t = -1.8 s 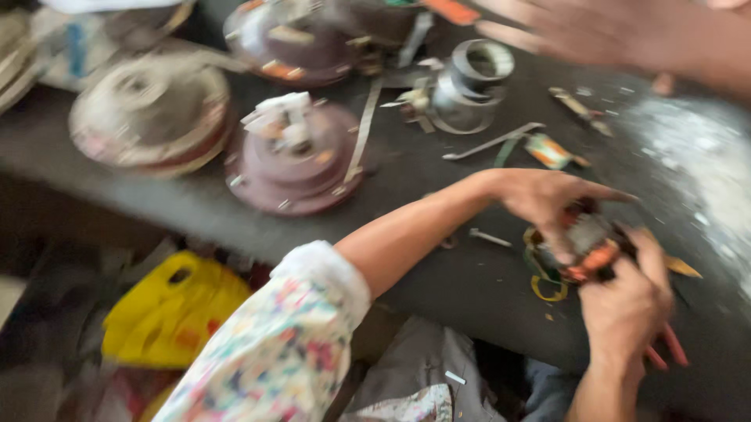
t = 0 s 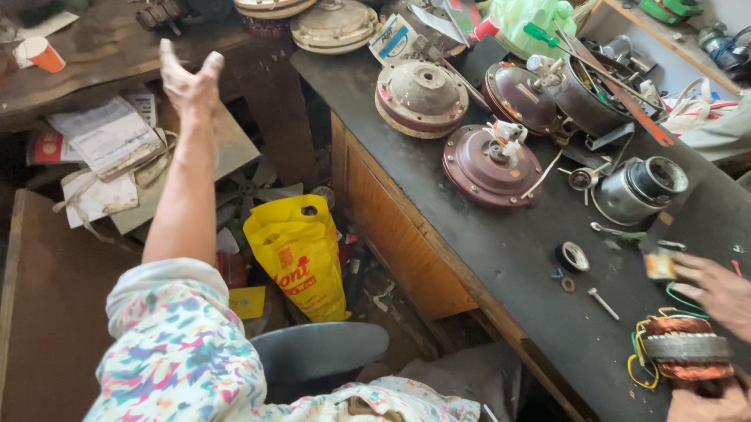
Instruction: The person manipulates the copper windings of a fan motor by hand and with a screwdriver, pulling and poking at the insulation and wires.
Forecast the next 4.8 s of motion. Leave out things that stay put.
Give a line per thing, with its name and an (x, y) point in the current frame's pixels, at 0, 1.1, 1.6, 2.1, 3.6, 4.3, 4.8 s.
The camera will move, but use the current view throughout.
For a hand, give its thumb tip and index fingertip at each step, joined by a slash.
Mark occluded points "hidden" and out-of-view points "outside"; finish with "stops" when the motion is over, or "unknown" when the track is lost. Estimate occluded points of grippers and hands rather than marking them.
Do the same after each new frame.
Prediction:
ceiling fan stator with shaft: (168, 12) outside (128, 29) (300, 66) outside outside outside
left hand: (220, 47)/(153, 25) outside (157, 46)/(63, 19) (319, 122)/(211, 33) outside outside outside

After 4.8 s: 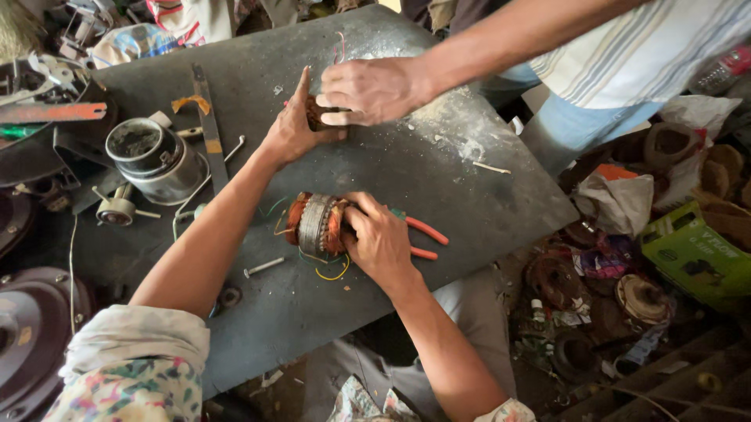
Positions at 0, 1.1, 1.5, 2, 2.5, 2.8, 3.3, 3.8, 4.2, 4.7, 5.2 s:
fan motor stator with copper windings: (317, 224) (300, 224) (302, 224) (321, 223) (323, 226) (321, 227) (319, 229) (319, 227) (311, 226) (324, 229) (329, 233)
ceiling fan stator with shaft: (322, 114) (421, 147) (504, 175) stops
left hand: (339, 140)/(298, 69) (306, 265)/(297, 159) (309, 265)/(298, 160) (329, 259)/(299, 163) (331, 263)/(296, 163) (329, 266)/(299, 163) (329, 270)/(304, 163) (321, 271)/(315, 168) (307, 266)/(318, 175) (320, 271)/(326, 183) (326, 273)/(326, 179)
right hand: (347, 231)/(342, 214) (341, 233)/(330, 225) (333, 237)/(333, 221) (347, 234)/(339, 211) (348, 236)/(343, 215) (347, 241)/(338, 214) (347, 243)/(337, 225) (344, 246)/(338, 234) (362, 229)/(358, 215) (349, 245)/(353, 230) (356, 244)/(353, 220)

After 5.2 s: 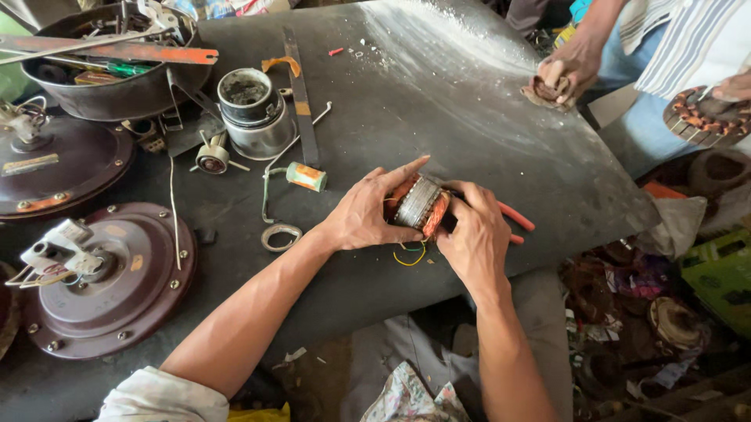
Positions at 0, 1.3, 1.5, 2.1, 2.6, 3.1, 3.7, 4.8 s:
fan motor stator with copper windings: (419, 205) (424, 207) (425, 207) (423, 205) (395, 194) (340, 143) (341, 148) (351, 134)
left hand: (416, 243)/(426, 151) (419, 247)/(433, 166) (420, 247)/(433, 164) (420, 245)/(431, 163) (400, 226)/(407, 149) (348, 167)/(326, 93) (344, 179)/(331, 98) (351, 164)/(326, 70)
right hand: (440, 219)/(441, 195) (443, 222)/(441, 195) (440, 224)/(439, 197) (437, 223)/(435, 199) (423, 216)/(419, 193) (388, 140)/(363, 129) (360, 171)/(360, 155) (375, 157)/(372, 142)

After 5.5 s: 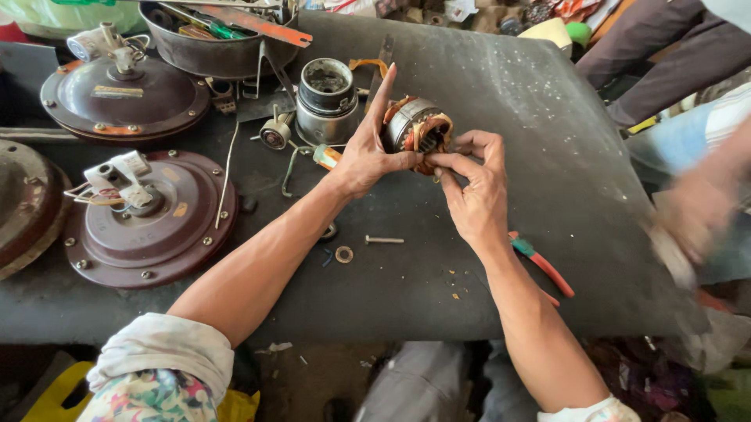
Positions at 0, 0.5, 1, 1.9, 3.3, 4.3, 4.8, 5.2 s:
fan motor stator with copper windings: (418, 130) (408, 134) (404, 133) (413, 141) (429, 156) (433, 159) (420, 160) (419, 159)
left hand: (419, 163)/(390, 64) (414, 164)/(381, 67) (415, 165)/(381, 73) (414, 172)/(396, 84) (428, 187)/(421, 94) (428, 190)/(427, 99) (409, 193)/(413, 90) (406, 192)/(411, 89)
right hand: (438, 170)/(431, 156) (428, 156)/(441, 148) (428, 156)/(431, 143) (429, 165)/(426, 153) (462, 196)/(443, 176) (473, 200)/(457, 185) (458, 193)/(451, 176) (447, 192)/(451, 177)

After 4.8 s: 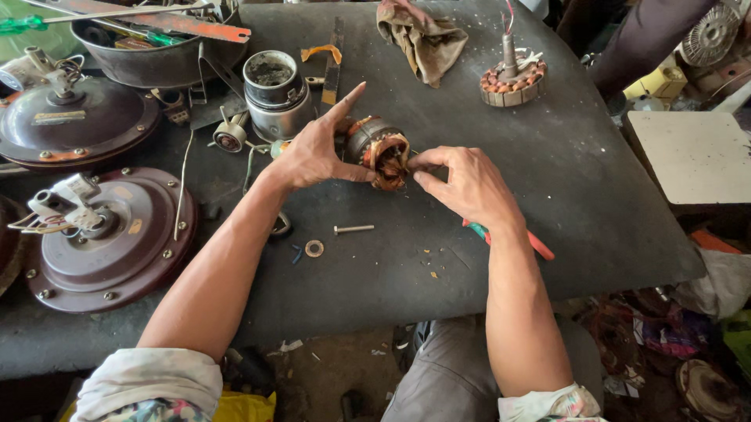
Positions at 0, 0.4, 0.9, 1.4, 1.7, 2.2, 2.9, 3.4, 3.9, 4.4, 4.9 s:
left hand: (371, 184)/(360, 79) (367, 183)/(358, 79) (369, 182)/(358, 77) (369, 183)/(358, 79) (365, 184)/(360, 82) (368, 180)/(359, 88) (373, 166)/(369, 111) (371, 173)/(371, 112) (375, 176)/(374, 111) (373, 185)/(366, 92) (371, 192)/(379, 103)
right hand: (418, 178)/(410, 161) (407, 178)/(411, 162) (398, 181)/(409, 171) (393, 186)/(407, 172) (394, 179)/(399, 168) (387, 194)/(381, 169) (369, 158)/(392, 156) (380, 177)/(394, 170) (390, 187)/(396, 176) (404, 176)/(398, 152) (394, 191)/(405, 168)

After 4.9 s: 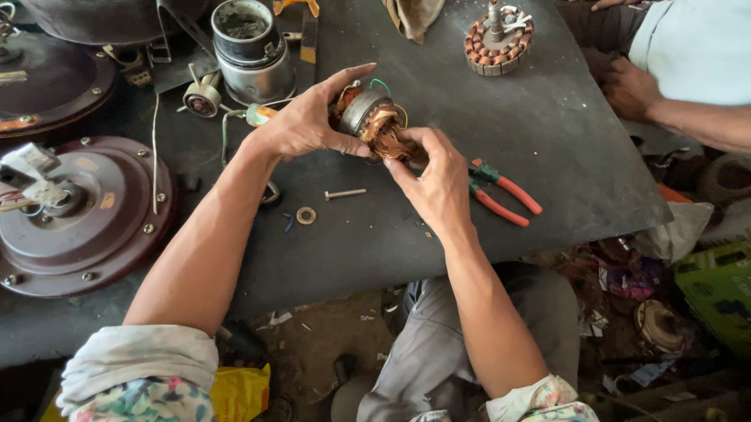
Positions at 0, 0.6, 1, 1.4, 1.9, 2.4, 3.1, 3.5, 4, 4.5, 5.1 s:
left hand: (368, 160)/(374, 64) (371, 161)/(376, 61) (368, 164)/(377, 62) (366, 163)/(379, 70) (365, 153)/(369, 61) (368, 154)/(354, 43) (357, 151)/(352, 46) (352, 158)/(350, 47) (348, 157)/(351, 48) (347, 157)/(350, 49) (344, 160)/(358, 61)
right hand: (391, 159)/(403, 135) (393, 166)/(389, 152) (395, 173)/(387, 158) (388, 171)/(390, 143) (393, 170)/(396, 161) (380, 201)/(386, 179) (383, 130)/(388, 97) (395, 140)/(379, 105) (391, 162)/(386, 138) (387, 168)/(392, 153) (387, 165)/(385, 154)

